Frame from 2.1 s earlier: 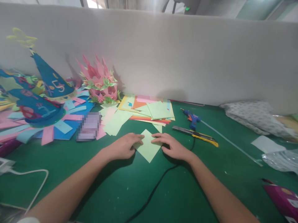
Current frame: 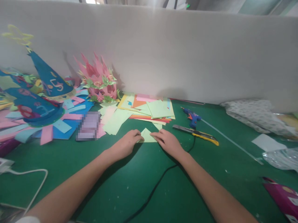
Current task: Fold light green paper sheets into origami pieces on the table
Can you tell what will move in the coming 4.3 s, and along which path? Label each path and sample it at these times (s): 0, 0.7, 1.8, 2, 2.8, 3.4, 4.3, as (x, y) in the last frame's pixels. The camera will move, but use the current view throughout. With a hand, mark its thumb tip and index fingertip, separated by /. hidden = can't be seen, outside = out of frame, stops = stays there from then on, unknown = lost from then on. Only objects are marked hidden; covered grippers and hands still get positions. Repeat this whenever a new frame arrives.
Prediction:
left hand: (134, 140)/(143, 141) (137, 145)/(149, 144) (145, 142)/(145, 142) (143, 140)/(143, 138) (144, 136)/(144, 138) (143, 137)/(145, 140) (143, 141)/(142, 144)
right hand: (155, 137)/(150, 135) (157, 138)/(152, 133) (154, 140)/(151, 135) (154, 140)/(152, 135) (153, 139)/(151, 139) (152, 141)/(149, 142) (154, 143)/(150, 146)

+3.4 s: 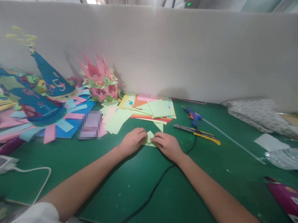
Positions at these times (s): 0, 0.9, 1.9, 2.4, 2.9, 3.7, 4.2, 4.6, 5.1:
small folded light green paper: (150, 139) (149, 139) (149, 138) (148, 139) (148, 140) (161, 124) (161, 123) (162, 125) (162, 125)
large light green paper sheet: (160, 108) (160, 108) (160, 108) (160, 108) (160, 108) (160, 108) (160, 108) (159, 108) (160, 122)
left hand: (144, 137)/(146, 139) (144, 141)/(144, 143) (142, 145)/(147, 144) (143, 137)/(148, 140) (160, 131)/(162, 131) (161, 120)/(164, 118) (157, 116)/(161, 114) (155, 116)/(157, 114) (151, 114)/(157, 114)
right hand: (153, 140)/(150, 142) (155, 142)/(151, 145) (154, 145)/(150, 143) (152, 146)/(148, 142) (152, 146)/(149, 142) (159, 131)/(158, 128) (161, 130)/(160, 125) (160, 132)/(158, 130) (165, 130)/(163, 122)

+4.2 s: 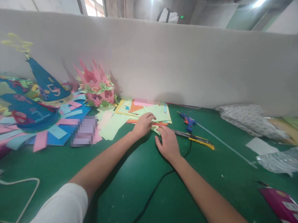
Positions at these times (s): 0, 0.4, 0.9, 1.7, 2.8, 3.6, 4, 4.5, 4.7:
large light green paper sheet: (157, 113) (154, 113) (155, 128) (143, 141) (137, 139) (137, 139) (142, 138) (144, 142) (145, 141)
black glue gun power cord: (161, 178) (161, 178) (161, 178) (161, 178) (160, 182) (155, 173) stops
left hand: (153, 121)/(156, 120) (151, 121)/(153, 119) (147, 120)/(152, 120) (136, 131)/(131, 128) (138, 134)/(139, 133) (137, 134)/(137, 135) (144, 141)/(142, 132) (144, 146)/(145, 136) (144, 148)/(145, 134)
right hand: (157, 136)/(155, 130) (155, 138)/(153, 136) (160, 135)/(159, 127) (165, 136)/(161, 137) (183, 166)/(178, 163) (179, 165)/(173, 162) (191, 175)/(183, 179) (172, 200)/(165, 208) outside

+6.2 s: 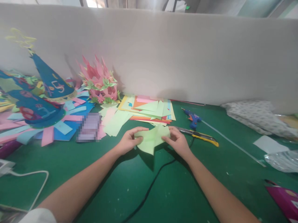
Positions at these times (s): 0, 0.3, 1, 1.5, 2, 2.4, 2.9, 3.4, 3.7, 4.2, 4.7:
large light green paper sheet: (152, 138) (150, 145) (153, 141) (155, 141) (155, 140) (153, 141) (146, 142) stops
left hand: (145, 138)/(148, 130) (144, 133)/(148, 131) (152, 140)/(150, 138) (151, 138)/(146, 135) (150, 138)/(144, 137) (149, 138)/(149, 137) (141, 138)/(144, 138) (140, 139)/(143, 132) (140, 140)/(142, 130) (140, 140)/(142, 133) (140, 141)/(143, 136)
right hand: (162, 136)/(162, 135) (159, 139)/(161, 138) (153, 142)/(151, 138) (154, 139)/(152, 136) (153, 139)/(152, 136) (153, 138)/(152, 134) (151, 143)/(146, 138) (149, 147)/(143, 139) (149, 147)/(143, 140) (148, 147)/(142, 140) (146, 151)/(142, 139)

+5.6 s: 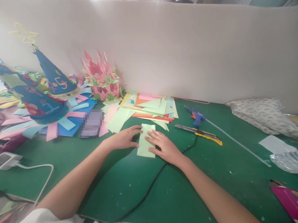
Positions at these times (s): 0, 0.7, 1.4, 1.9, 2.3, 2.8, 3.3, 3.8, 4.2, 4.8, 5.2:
left hand: (139, 145)/(145, 133) (141, 147)/(144, 133) (148, 153)/(143, 135) (148, 152)/(143, 135) (148, 153)/(143, 135) (147, 152)/(143, 135) (148, 153)/(143, 135) (148, 153)/(146, 130) (150, 148)/(148, 132) (147, 134)/(147, 132) (148, 134)/(152, 134)

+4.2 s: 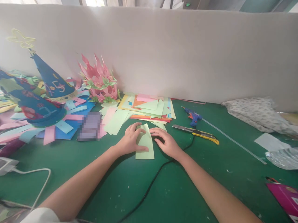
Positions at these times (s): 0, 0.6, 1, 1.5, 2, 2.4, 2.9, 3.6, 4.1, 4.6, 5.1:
large light green paper sheet: (145, 142) (143, 147) (146, 145) (149, 141) (151, 139) (151, 140) (151, 140) (151, 141) (152, 141) (148, 139) (148, 140)
left hand: (148, 150)/(146, 133) (145, 135)/(144, 133) (146, 135)/(150, 135) (148, 133)/(147, 135) (149, 135)/(148, 133) (149, 133)/(146, 128) (148, 132)/(146, 133) (147, 131)/(144, 134) (149, 131)/(143, 134) (145, 128)/(140, 132) (147, 131)/(144, 127)
right hand: (157, 139)/(149, 132) (152, 144)/(149, 146) (154, 138)/(155, 143) (155, 136)/(158, 136) (157, 133)/(154, 135) (155, 134)/(155, 137) (155, 134)/(155, 137) (156, 132)/(155, 137) (157, 131)/(157, 138) (153, 135)/(156, 144) (152, 137)/(160, 144)

